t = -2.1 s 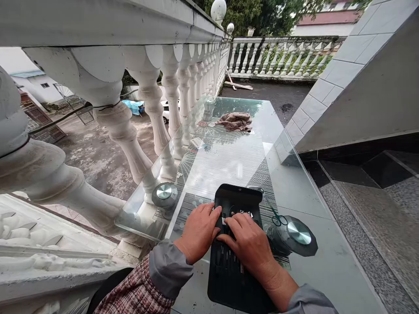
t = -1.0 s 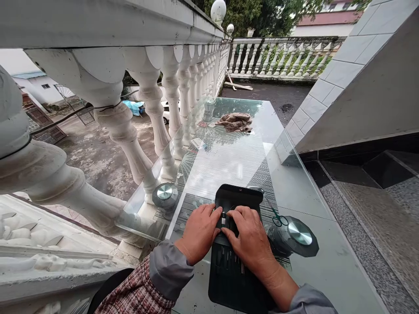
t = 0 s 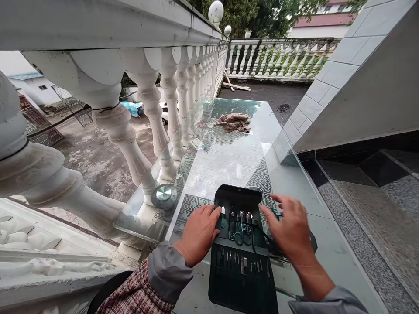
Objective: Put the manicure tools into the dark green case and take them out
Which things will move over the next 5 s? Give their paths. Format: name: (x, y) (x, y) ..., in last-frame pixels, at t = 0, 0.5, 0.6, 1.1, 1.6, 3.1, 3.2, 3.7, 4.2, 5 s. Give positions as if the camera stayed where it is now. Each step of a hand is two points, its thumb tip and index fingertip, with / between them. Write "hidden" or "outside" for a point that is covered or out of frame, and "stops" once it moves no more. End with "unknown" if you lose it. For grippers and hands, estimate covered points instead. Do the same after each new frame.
small green-handled scissors: (277, 215) (279, 215) (279, 215) (276, 214) (270, 224) (225, 237) (225, 237) (221, 234) (219, 227) (221, 228)
left hand: (214, 231)/(222, 210) (216, 230)/(223, 209) (216, 230)/(223, 209) (215, 229)/(223, 209) (222, 226)/(226, 212) (212, 211)/(214, 215) (211, 213)/(213, 215) (212, 228)/(213, 223) (212, 225)/(212, 225) (218, 238)/(216, 226)
right hand: (264, 206)/(269, 197) (278, 214)/(277, 217) (278, 214)/(278, 218) (273, 210)/(274, 215) (267, 213)/(268, 217) (232, 254)/(226, 257) (231, 253)/(226, 258) (225, 250)/(220, 250) (222, 238)/(218, 243) (236, 224)/(232, 227)

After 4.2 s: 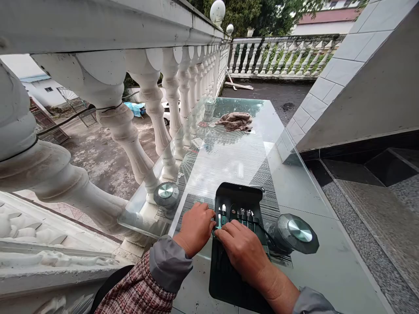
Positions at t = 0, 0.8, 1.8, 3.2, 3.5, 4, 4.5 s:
dark green manicure case: (241, 245) (241, 245) (241, 245) (238, 225) stops
small green-handled scissors: (219, 223) (221, 225) (218, 207) stops
left hand: (213, 222)/(213, 222) (218, 235)/(216, 222) (217, 222)/(215, 217) (224, 215)/(225, 194) (218, 220)/(224, 207) (220, 235)/(225, 214) (229, 270)/(235, 223)
right hand: (222, 233)/(219, 239) (236, 220)/(232, 223) (279, 216)/(274, 210) (268, 209)/(263, 198) (271, 224)/(265, 218) (271, 251)/(264, 248) (273, 256)/(267, 251)

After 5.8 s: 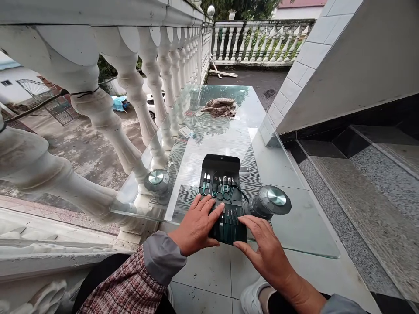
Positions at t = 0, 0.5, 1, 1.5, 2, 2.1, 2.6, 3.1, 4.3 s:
slim green manicure tool: (240, 220) (240, 220) (240, 220) (240, 220) (240, 220) (240, 220) (240, 218) (231, 217) (263, 197)
right hand: (238, 239)/(239, 219) (235, 237)/(239, 216) (234, 233)/(238, 214) (239, 232)/(239, 213) (246, 215)/(241, 207) (247, 211)/(242, 204) (241, 200)/(235, 200) (228, 200)/(228, 198) (261, 180)/(266, 177)

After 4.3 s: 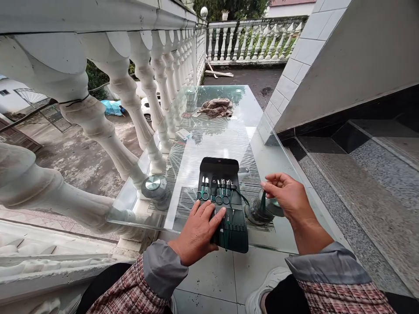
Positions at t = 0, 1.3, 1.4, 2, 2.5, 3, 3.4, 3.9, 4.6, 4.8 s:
slim green manicure tool: (263, 201) (270, 210) stops
slim green manicure pick: (231, 224) (232, 220) (234, 215) (270, 206) (274, 215) stops
slim green manicure tool: (228, 229) (228, 229) (228, 229) (228, 229) (228, 229) (228, 227) (231, 208) (264, 207) stops
slim green manicure tool: hidden hidden hidden hidden hidden hidden (228, 233) (228, 233) (230, 229) (235, 212)
left hand: (216, 250)/(226, 210) (215, 249)/(227, 210) (215, 249)/(227, 210) (216, 250)/(226, 206) (216, 249)/(224, 202) stops
right hand: (260, 183)/(266, 179) (231, 206)/(231, 203) (238, 199)/(239, 196) (263, 191)/(264, 187) (227, 210)/(224, 209) (223, 209)/(223, 211) (237, 192)/(239, 192) (259, 191)/(261, 190) (227, 213)/(226, 211) (237, 199)/(240, 195)

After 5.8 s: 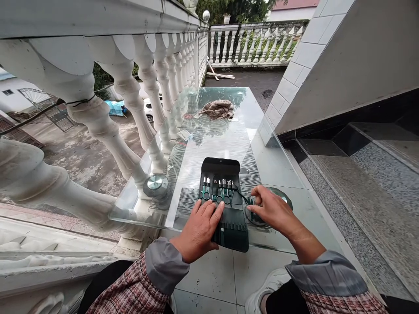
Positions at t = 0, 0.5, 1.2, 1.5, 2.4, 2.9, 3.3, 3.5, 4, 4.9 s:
green-handled metal manicure tool: (222, 231) (222, 231) (222, 231) (222, 230) (222, 226) (223, 214) (255, 204) (256, 207) hidden hidden
slim green manicure tool: hidden hidden hidden hidden hidden hidden (223, 230) (223, 230) (223, 230) (227, 211)
right hand: (250, 206)/(253, 198) (258, 200)/(252, 192) (225, 205)/(221, 202) unknown

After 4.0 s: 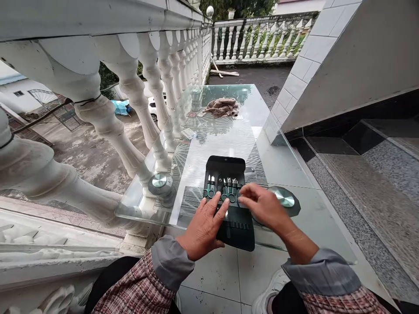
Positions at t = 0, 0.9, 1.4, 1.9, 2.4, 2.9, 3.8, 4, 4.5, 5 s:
slim green manicure tool: (228, 229) (232, 210) (261, 206) (259, 207) (259, 207) (259, 207) (259, 207) (259, 207) hidden hidden
slim green manicure tool: hidden hidden hidden (216, 223) (216, 223) (214, 223) (215, 220) (214, 211) (263, 202) (260, 204)
left hand: (221, 247)/(229, 200) (221, 246)/(229, 200) (221, 247)/(229, 200) (220, 254)/(221, 197) (216, 247)/(210, 191) (213, 249)/(213, 194) (212, 248)/(215, 197) (211, 249)/(218, 198) (212, 254)/(219, 199) (208, 246)/(209, 191)
right hand: (242, 197)/(242, 195) (233, 194)/(237, 188) (264, 192)/(266, 187) (229, 206)/(225, 205) (220, 204)/(218, 204) (219, 201)/(215, 204) (210, 201)/(211, 205) (214, 188)/(216, 192) (264, 191)/(263, 192) (236, 197)/(232, 199)

